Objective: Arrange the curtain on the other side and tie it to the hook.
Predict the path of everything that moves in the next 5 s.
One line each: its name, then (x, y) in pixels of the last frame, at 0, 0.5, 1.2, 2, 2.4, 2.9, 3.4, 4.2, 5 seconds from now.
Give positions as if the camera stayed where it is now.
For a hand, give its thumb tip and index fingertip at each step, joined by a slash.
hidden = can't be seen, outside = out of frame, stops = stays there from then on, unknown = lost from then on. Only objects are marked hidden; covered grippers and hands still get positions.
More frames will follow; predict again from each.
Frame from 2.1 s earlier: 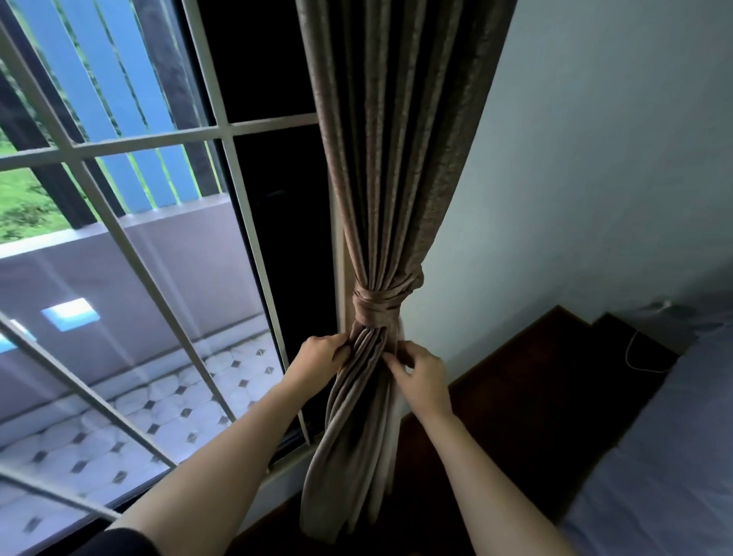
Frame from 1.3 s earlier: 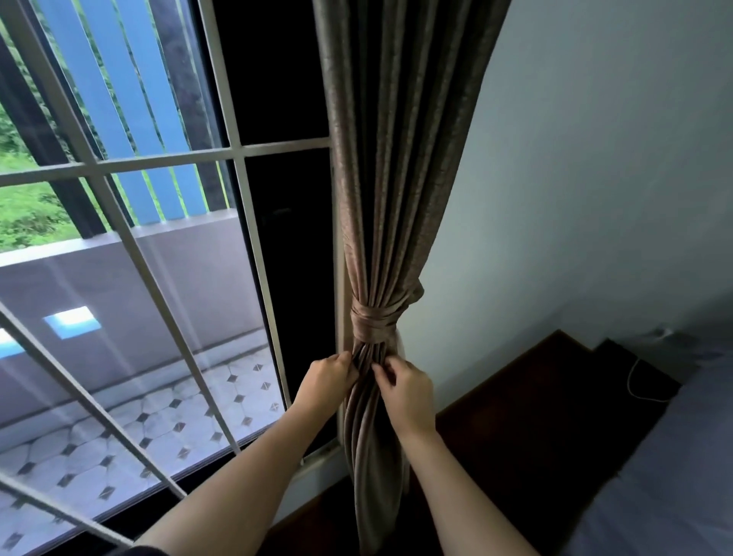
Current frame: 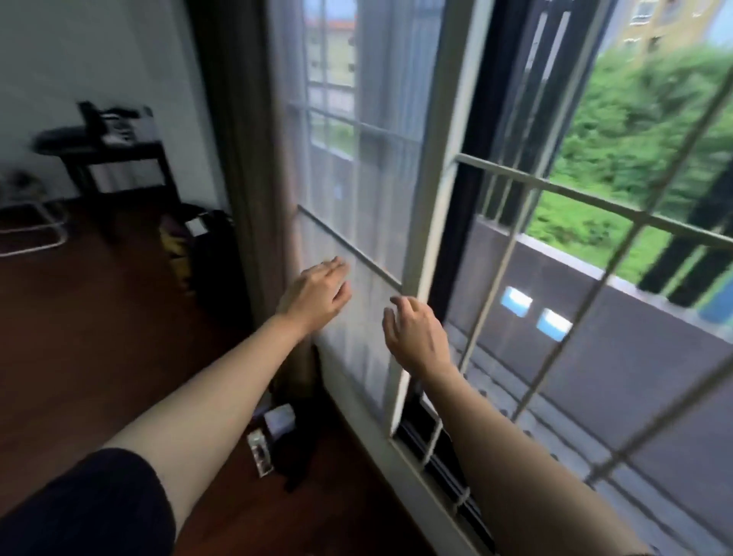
brown pleated curtain: (250, 172) (250, 172) (250, 172) (250, 172) (250, 172) (268, 125) (268, 147) (262, 140) (282, 147)
left hand: (341, 284)/(338, 271) (203, 231)/(195, 212) (171, 197)/(166, 183) (161, 119)/(167, 108) (198, 68)/(198, 57) (223, 120)/(231, 114) (214, 124)/(229, 125) (217, 129)/(224, 134) (221, 136)/(236, 141)
right hand: (380, 306)/(385, 298) (232, 251)/(249, 235) (185, 217)/(201, 207) (171, 158)/(199, 153) (206, 137)/(213, 121) (229, 151)/(238, 149) (223, 178)/(233, 174) (203, 177)/(218, 167) (227, 189)/(238, 186)

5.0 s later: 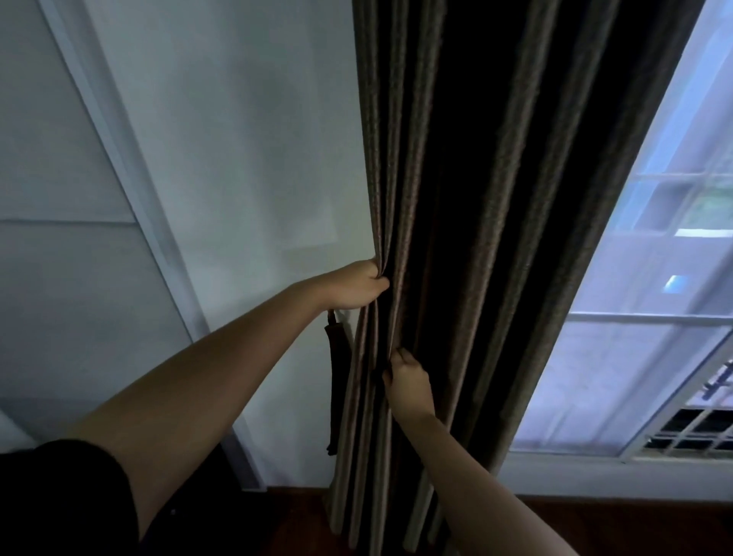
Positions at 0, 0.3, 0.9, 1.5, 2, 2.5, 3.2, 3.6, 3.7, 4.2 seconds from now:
brown pleated curtain: (475, 246) (481, 247) (469, 246) (475, 249) (463, 247) (471, 248) (416, 239) (418, 237) (416, 238) (400, 240)
left hand: (388, 280)/(398, 275) (420, 287)/(411, 282) (383, 275)/(391, 262) (407, 279)/(402, 276) (393, 279)/(402, 280) (447, 288)/(424, 284) (400, 277)/(411, 277) (442, 289)/(416, 283) (437, 287)/(407, 278) (385, 301)/(400, 287)
right hand: (388, 366)/(385, 348) (364, 365)/(368, 361) (405, 353)/(405, 331) (406, 342)/(412, 321) (436, 323)/(449, 300) (388, 369)/(386, 343) (440, 332)/(427, 314) (387, 350)/(380, 304) (385, 342)/(378, 304) (396, 319)/(401, 285)

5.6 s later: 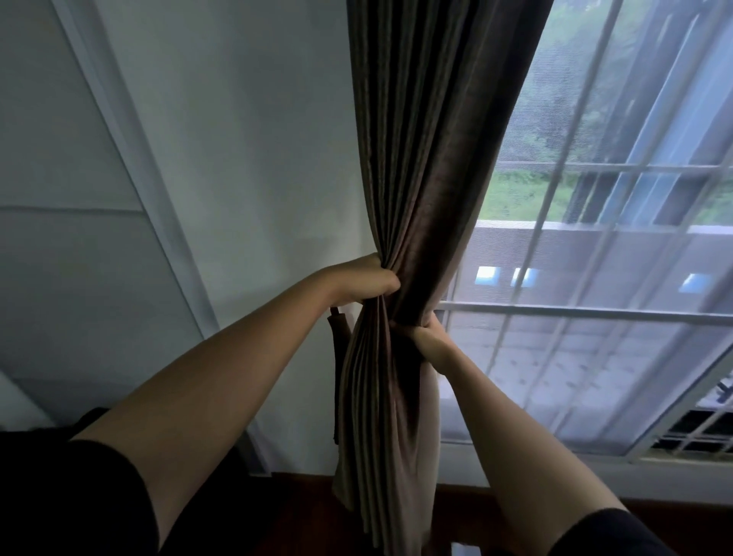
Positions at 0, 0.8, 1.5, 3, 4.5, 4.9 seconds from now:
brown pleated curtain: (415, 235) (421, 235) (415, 233) (399, 256) (389, 262) (381, 253)
brown fabric tieback strap: (339, 367) (339, 367) (339, 367) (326, 383) (368, 350) (383, 347)
left hand: (393, 294)/(404, 292) (403, 293)/(425, 285) (413, 291)/(420, 291) (330, 348)/(337, 349) (403, 358)/(371, 348) (407, 341)/(372, 341)
right hand: (392, 328)/(390, 309) (373, 352)/(381, 315) (381, 315)/(392, 306) (381, 313)/(392, 312) (368, 318)/(387, 314) (356, 295)/(375, 297)

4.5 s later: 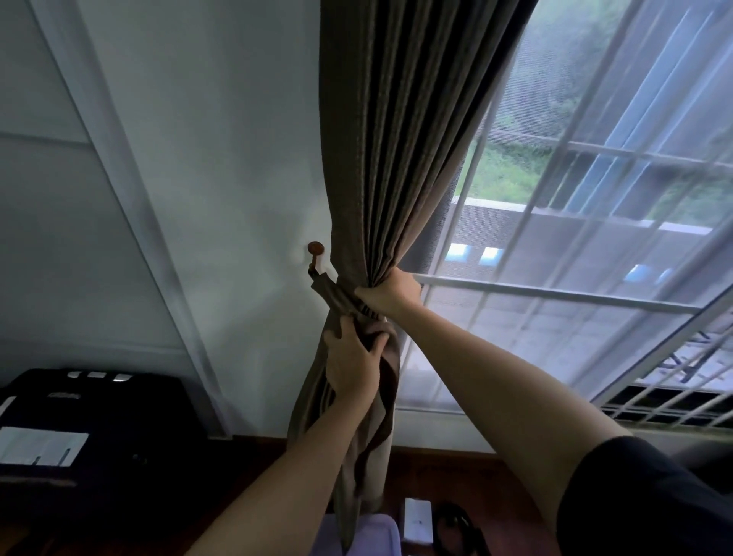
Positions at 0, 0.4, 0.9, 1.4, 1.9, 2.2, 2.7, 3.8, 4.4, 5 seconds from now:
brown pleated curtain: (378, 229) (370, 219) (376, 224) (364, 226) (363, 232) (360, 235) (361, 232) (380, 220) stops
brown fabric tieback strap: (364, 323) (378, 322) (381, 329) (367, 337) (362, 341) (364, 346) (376, 348) (333, 288) (349, 316) (351, 320)
left hand: (386, 330)/(352, 318) (390, 313)/(352, 311) (371, 312)/(356, 322) (363, 308)/(342, 317) (362, 308)/(340, 314) (363, 308)/(341, 313) (362, 310)/(340, 311) (364, 320)/(356, 322) (339, 300)/(340, 285) (342, 308)/(350, 294)
right hand: (353, 287)/(372, 284) (342, 263)/(359, 266) (388, 301)/(369, 302) (374, 340)/(372, 336) (370, 343)/(361, 323) (372, 345)/(362, 332) (375, 343)/(369, 339) (332, 301)/(351, 284) (347, 296)/(362, 285) (358, 307)/(355, 294)

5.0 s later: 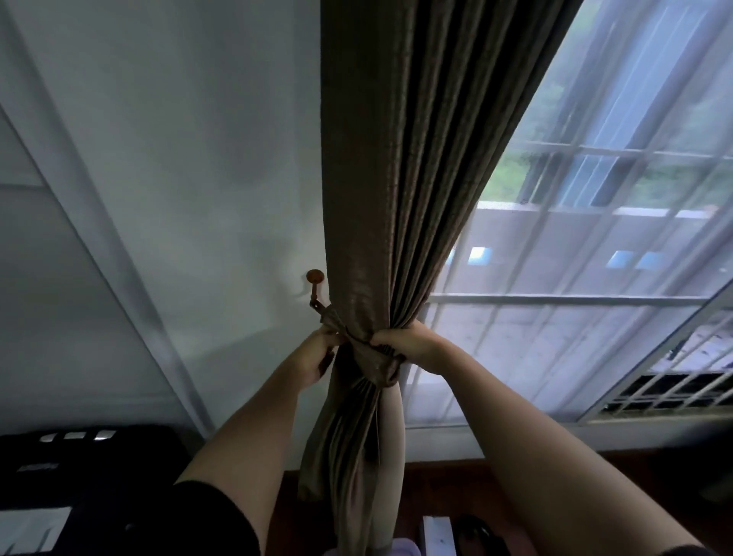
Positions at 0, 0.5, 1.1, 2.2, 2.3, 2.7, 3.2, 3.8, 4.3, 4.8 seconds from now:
brown pleated curtain: (387, 246) (389, 249) (389, 247) (390, 249) (394, 250) (378, 254) (390, 258) (394, 262) (395, 263) (397, 257)
brown fabric tieback strap: (369, 358) (371, 359) (371, 358) (361, 353) (362, 357) (350, 368) (354, 366) (364, 375) (384, 384) (384, 379)
left hand: (352, 340)/(358, 322) (353, 339)/(364, 327) (354, 335)/(360, 325) (343, 335)/(321, 364) (339, 346)/(319, 368) (324, 359)/(301, 377) (330, 410)/(314, 405) (400, 396)/(384, 400) (410, 406)/(403, 412) (415, 369)/(376, 368)
right hand: (374, 342)/(369, 327) (376, 339)/(371, 324) (372, 342)/(364, 331) (372, 343)/(385, 331) (374, 345)/(385, 332) (363, 354)/(374, 345) (371, 356)/(384, 348) (366, 353)/(380, 337) (376, 354)/(379, 346) (364, 341)/(367, 345)

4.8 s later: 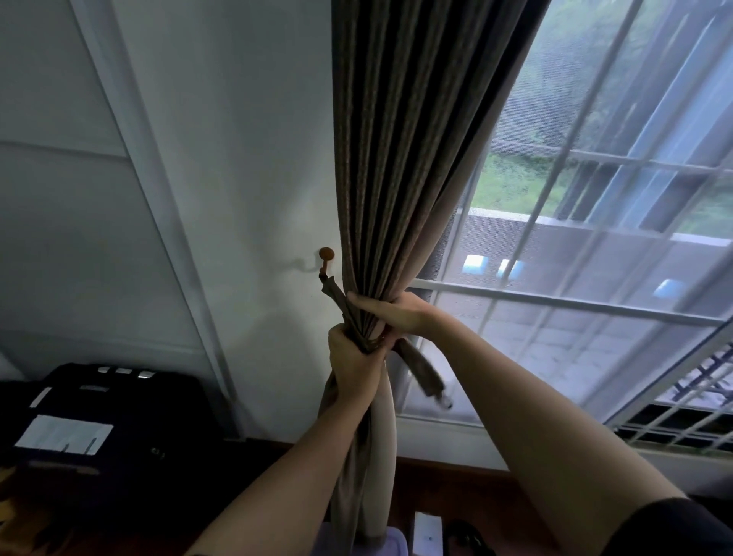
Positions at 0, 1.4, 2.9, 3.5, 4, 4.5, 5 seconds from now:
brown pleated curtain: (387, 235) (277, 197) (276, 215) (368, 233) (389, 234) (378, 259) (378, 270)
brown fabric tieback strap: (366, 340) (285, 299) (291, 298) (332, 319) (371, 321) stops
left hand: (394, 336)/(362, 331) (272, 286)/(255, 284) (278, 284)/(259, 286) (357, 332)/(338, 324) (373, 345)/(352, 324) (376, 376)/(348, 347) (358, 373)/(343, 365)
right hand: (347, 298)/(353, 307) (322, 274)/(334, 278) (314, 278)/(317, 271) (377, 283)/(372, 291) (397, 335)/(390, 310) (395, 356)/(398, 349) (380, 378)/(383, 361)

